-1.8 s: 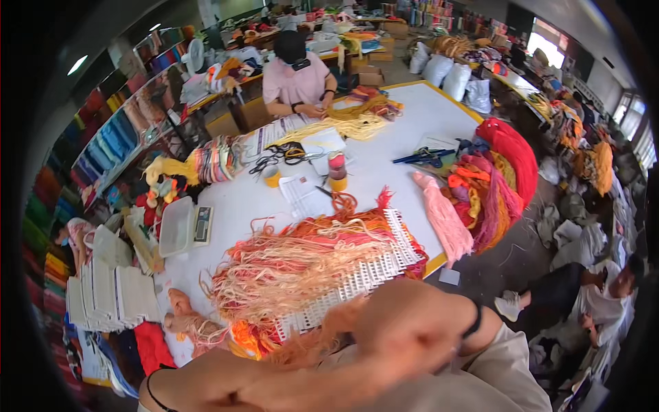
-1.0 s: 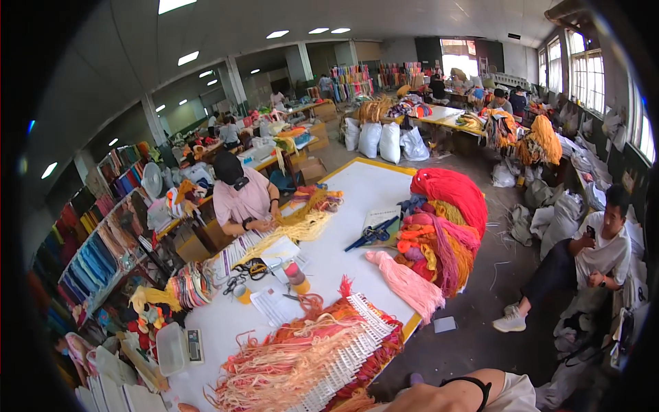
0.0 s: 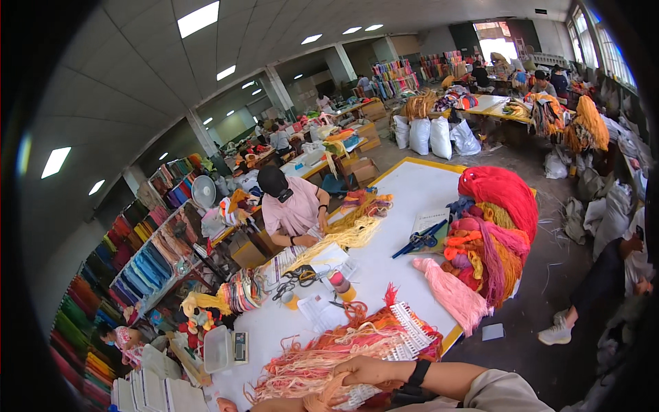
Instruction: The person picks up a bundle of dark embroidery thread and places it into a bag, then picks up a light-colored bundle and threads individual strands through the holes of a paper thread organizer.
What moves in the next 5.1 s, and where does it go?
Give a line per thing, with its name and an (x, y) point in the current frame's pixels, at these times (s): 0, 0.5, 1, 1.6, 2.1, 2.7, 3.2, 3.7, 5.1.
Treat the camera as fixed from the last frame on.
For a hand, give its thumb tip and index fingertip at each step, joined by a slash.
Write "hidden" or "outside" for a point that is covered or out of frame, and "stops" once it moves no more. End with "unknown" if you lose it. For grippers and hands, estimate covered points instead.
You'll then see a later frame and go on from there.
peach thread skein: (327, 393) (412, 339) (475, 284) (497, 231) (480, 234) stops
dusty pink-beige thread skein: outside outside outside outside outside outside outside outside (249, 393)
left hand: outside/(345, 406) (421, 344)/(419, 339) (444, 323)/(436, 302) (390, 389)/(387, 385) outside outside outside outside (263, 402)/(255, 388)
right hand: (344, 381)/(336, 376) (417, 314)/(412, 320) (481, 297)/(477, 280) (474, 231)/(471, 218) (477, 236)/(474, 232) (462, 318)/(461, 312) (494, 392)/(496, 384) (489, 405)/(489, 402) (267, 401)/(256, 383)

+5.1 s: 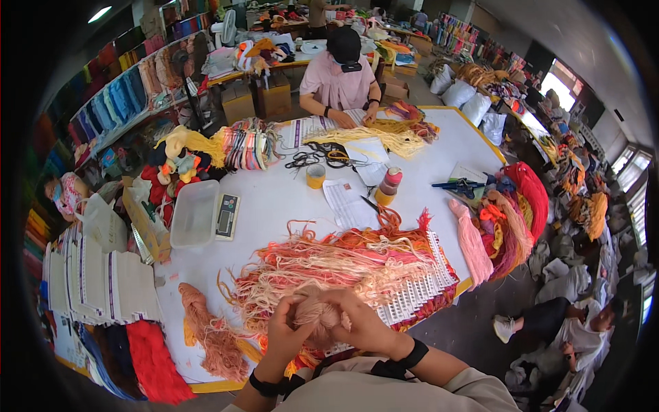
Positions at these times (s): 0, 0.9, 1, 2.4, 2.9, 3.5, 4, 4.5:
dusty pink-beige thread skein: (317, 314) (351, 300) (352, 299) (354, 275) (369, 267) (375, 247) (337, 280) (334, 273)
left hand: (317, 325)/(305, 299) (327, 333)/(310, 314) (328, 332)/(310, 313) (333, 293)/(316, 284) (358, 295)/(350, 284) (360, 323)/(355, 320) (280, 331)/(278, 304) (207, 328)/(223, 309)
right hand: (335, 325)/(327, 297) (361, 303)/(348, 293) (362, 303)/(348, 293) (364, 285)/(353, 274) (371, 290)/(348, 271) (378, 242)/(369, 230) (367, 290)/(361, 285) (376, 285)/(362, 281)

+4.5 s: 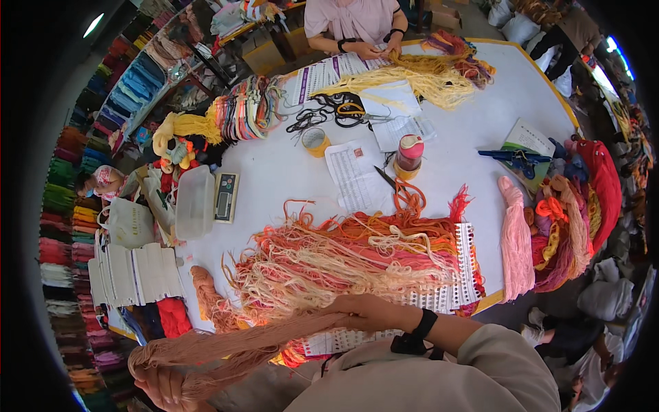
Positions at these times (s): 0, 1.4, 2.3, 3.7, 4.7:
dusty pink-beige thread skein: (232, 350) (191, 382) (221, 382) (242, 338) (260, 332)
left hand: (137, 380)/(140, 373) (156, 390)/(160, 352) (237, 385)/(243, 380) (279, 346)/(290, 344) (308, 341)/(308, 337)
right hand: (338, 324)/(327, 312) (380, 365)/(381, 357) (250, 390)/(248, 389) (401, 323)/(401, 324) (311, 339)/(313, 334)

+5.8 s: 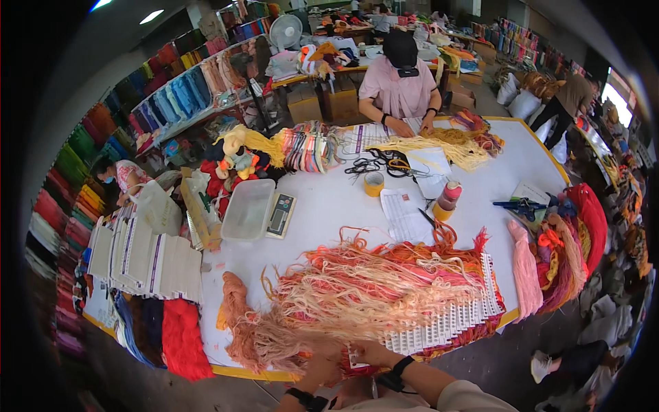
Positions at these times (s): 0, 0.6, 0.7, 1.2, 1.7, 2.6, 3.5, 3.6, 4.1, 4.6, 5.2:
dusty pink-beige thread skein: (286, 343) (255, 344) (258, 343) (267, 339) (273, 334) (284, 338) (263, 335) (258, 336) (246, 346) (268, 340) (251, 338)
pale yellow thread skein: (235, 140) (235, 140) (235, 140) (235, 140) (235, 140) (325, 142) (261, 148) stops
left hand: (340, 361)/(340, 357) (256, 348)/(261, 350) (269, 349)/(273, 353) (281, 349)/(284, 348) (282, 350)/(287, 347) (291, 359)/(296, 359) (270, 349)/(275, 351) (266, 348)/(271, 347) (213, 342)/(218, 345) (240, 326)/(241, 330) (245, 334)/(248, 335)
right hand: (351, 360)/(352, 350) (353, 354)/(356, 347) (352, 348)/(355, 341) (313, 223)/(311, 208) (238, 185)/(238, 171) (348, 178)/(349, 172) (331, 339)/(330, 333) (340, 344)/(339, 338) (328, 301)/(326, 292) (246, 189)/(244, 179) (223, 159)/(211, 144)

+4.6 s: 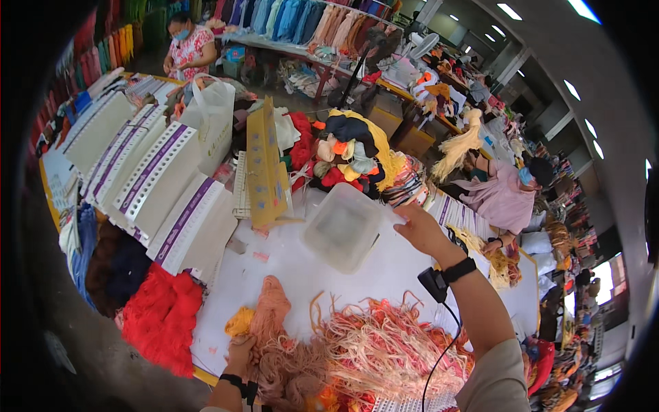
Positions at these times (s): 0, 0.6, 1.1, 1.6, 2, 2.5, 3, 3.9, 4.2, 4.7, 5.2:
dusty pink-beige thread skein: (288, 369) (266, 359) (247, 349) (268, 352) (292, 351) (293, 369) outside hidden hidden hidden hidden
dark navy thread skein: (351, 132) (338, 129) (372, 119) (403, 119) (453, 133) (524, 337) outside outside outside outside hidden
left hand: (253, 337)/(254, 343) (253, 347)/(256, 348) (257, 343)/(258, 346) (256, 340)/(258, 343) (254, 337)/(255, 338) (247, 354)/(250, 352) outside (404, 390)/(401, 392) (431, 402)/(428, 404) outside outside
right hand: (396, 229)/(397, 213) (346, 141)/(347, 115) (372, 132)/(376, 116) (424, 107)/(431, 94) (522, 130)/(511, 120) (568, 330)/(558, 309) outside outside outside outside unknown

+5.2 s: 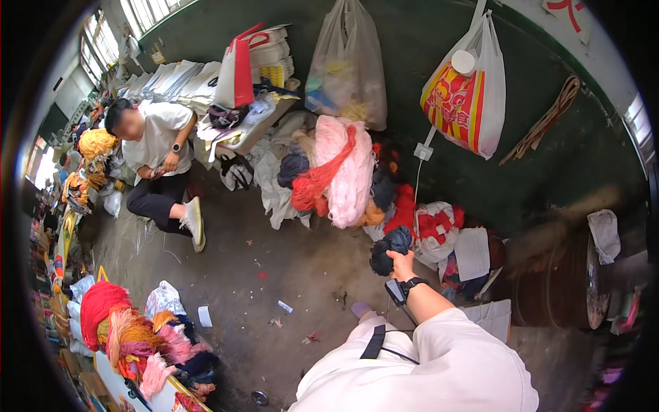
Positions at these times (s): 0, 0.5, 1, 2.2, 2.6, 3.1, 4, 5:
dusty pink-beige thread skein: hidden hidden (293, 293) outside outside hidden hidden outside
dark navy thread skein: (390, 250) (396, 159) (362, 142) hidden hidden hidden hidden hidden
left hand: (174, 376)/(178, 380) (142, 316)/(146, 321) (194, 317)/(199, 321) outside outside unknown
right hand: (388, 251)/(402, 247) (395, 147)/(406, 152) (375, 144)/(385, 142) (303, 163)/(302, 152) outside unknown

